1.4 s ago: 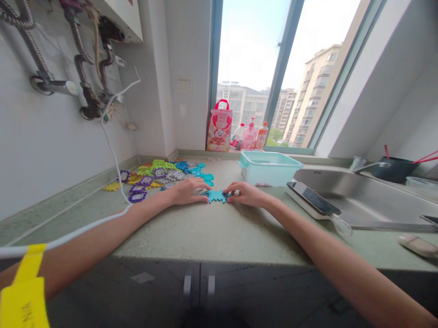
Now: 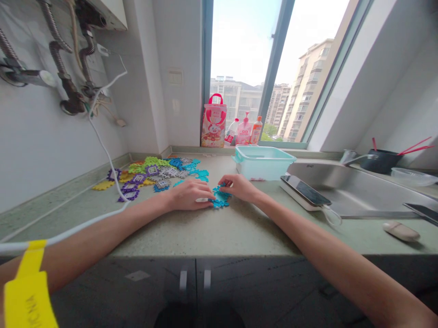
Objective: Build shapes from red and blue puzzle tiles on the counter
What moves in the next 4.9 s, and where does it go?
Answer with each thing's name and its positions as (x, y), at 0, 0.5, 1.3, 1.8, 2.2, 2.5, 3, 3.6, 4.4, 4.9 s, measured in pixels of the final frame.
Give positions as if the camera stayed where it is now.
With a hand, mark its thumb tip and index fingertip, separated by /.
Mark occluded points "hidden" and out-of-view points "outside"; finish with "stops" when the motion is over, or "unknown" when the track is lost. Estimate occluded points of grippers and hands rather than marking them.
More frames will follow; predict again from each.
turquoise puzzle tile: hidden hidden hidden (193, 173) (192, 174) (190, 178) (203, 172) (212, 178) (207, 180) (216, 187)
left hand: (212, 205)/(216, 203) (214, 197)/(218, 198) (207, 189)/(210, 183) (189, 178)/(188, 173) (195, 182)/(193, 175) (192, 181)/(191, 177) (197, 176)/(198, 176) (203, 187)/(208, 188) (197, 176)/(205, 173) (209, 185)/(212, 177)
right hand: (220, 190)/(218, 188) (221, 190)/(217, 189) (216, 185)/(213, 183) (224, 174)/(218, 177) (222, 175)/(216, 179) (222, 177)/(217, 180) (223, 178)/(219, 176) (222, 176)/(218, 172) (220, 179)/(218, 177) (225, 182)/(225, 182)

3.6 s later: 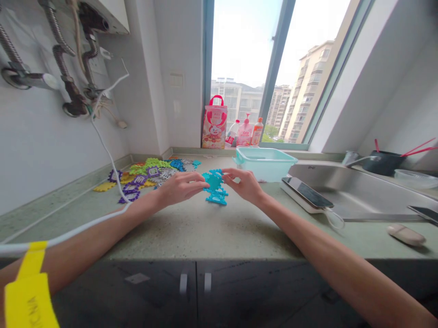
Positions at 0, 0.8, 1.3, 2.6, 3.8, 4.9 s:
turquoise puzzle tile: (213, 179) (208, 181) (217, 188) (216, 195) stops
left hand: (203, 188)/(209, 189) (198, 178)/(205, 174) (210, 186)/(213, 178) (211, 194)/(214, 188) (211, 200)/(214, 189) (212, 198)/(212, 190)
right hand: (222, 177)/(219, 173) (221, 180)/(219, 178) (226, 183)/(225, 184) (226, 193)/(223, 192) (228, 194)/(224, 194) (224, 192)/(222, 191)

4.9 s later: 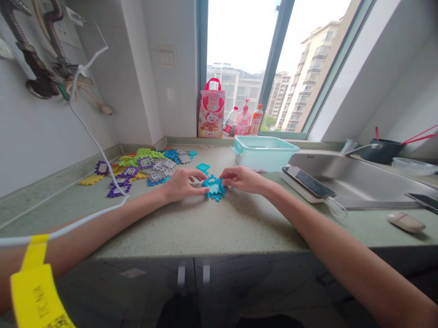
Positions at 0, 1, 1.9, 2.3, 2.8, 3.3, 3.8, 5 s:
turquoise puzzle tile: (203, 168) (203, 168) (203, 168) (203, 168) (203, 168) (203, 168) (203, 168) (217, 165)
left hand: (209, 190)/(209, 181) (210, 190)/(205, 183) (210, 189)/(208, 182) (207, 201)/(209, 175) (211, 186)/(210, 180) (211, 183)/(214, 178) (195, 172)/(202, 168) (200, 184)/(210, 173)
right hand: (222, 184)/(220, 183) (222, 186)/(218, 182) (220, 185)/(216, 180) (225, 174)/(221, 175) (219, 183)/(217, 180) (219, 183)/(220, 182) (224, 173)/(219, 168) (222, 167)/(218, 166)

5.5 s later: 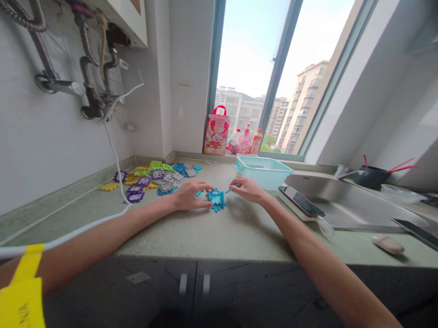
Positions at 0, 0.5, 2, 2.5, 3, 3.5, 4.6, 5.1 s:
turquoise puzzle tile: (229, 190) (224, 195) (231, 194) (220, 187) (209, 194) hidden hidden hidden
turquoise puzzle tile: (198, 193) (198, 193) (198, 193) (197, 191) (197, 186) (211, 179) (215, 195) (215, 195)
turquoise puzzle tile: (178, 193) (178, 193) (178, 193) (178, 193) (178, 193) (178, 193) (178, 193) (200, 198)
left hand: (212, 205)/(215, 192) (212, 197)/(213, 193) (198, 185)/(199, 182) (192, 194)/(194, 192) (194, 190)/(197, 178) (211, 188)/(208, 170) (194, 181)/(194, 180) (194, 203)/(200, 197)
right hand: (230, 187)/(229, 189) (220, 200)/(219, 196) (233, 199)/(230, 192) (224, 191)/(216, 188) (212, 191)/(209, 173) (212, 185)/(212, 170) (219, 187)/(218, 187) (221, 184)/(219, 184)

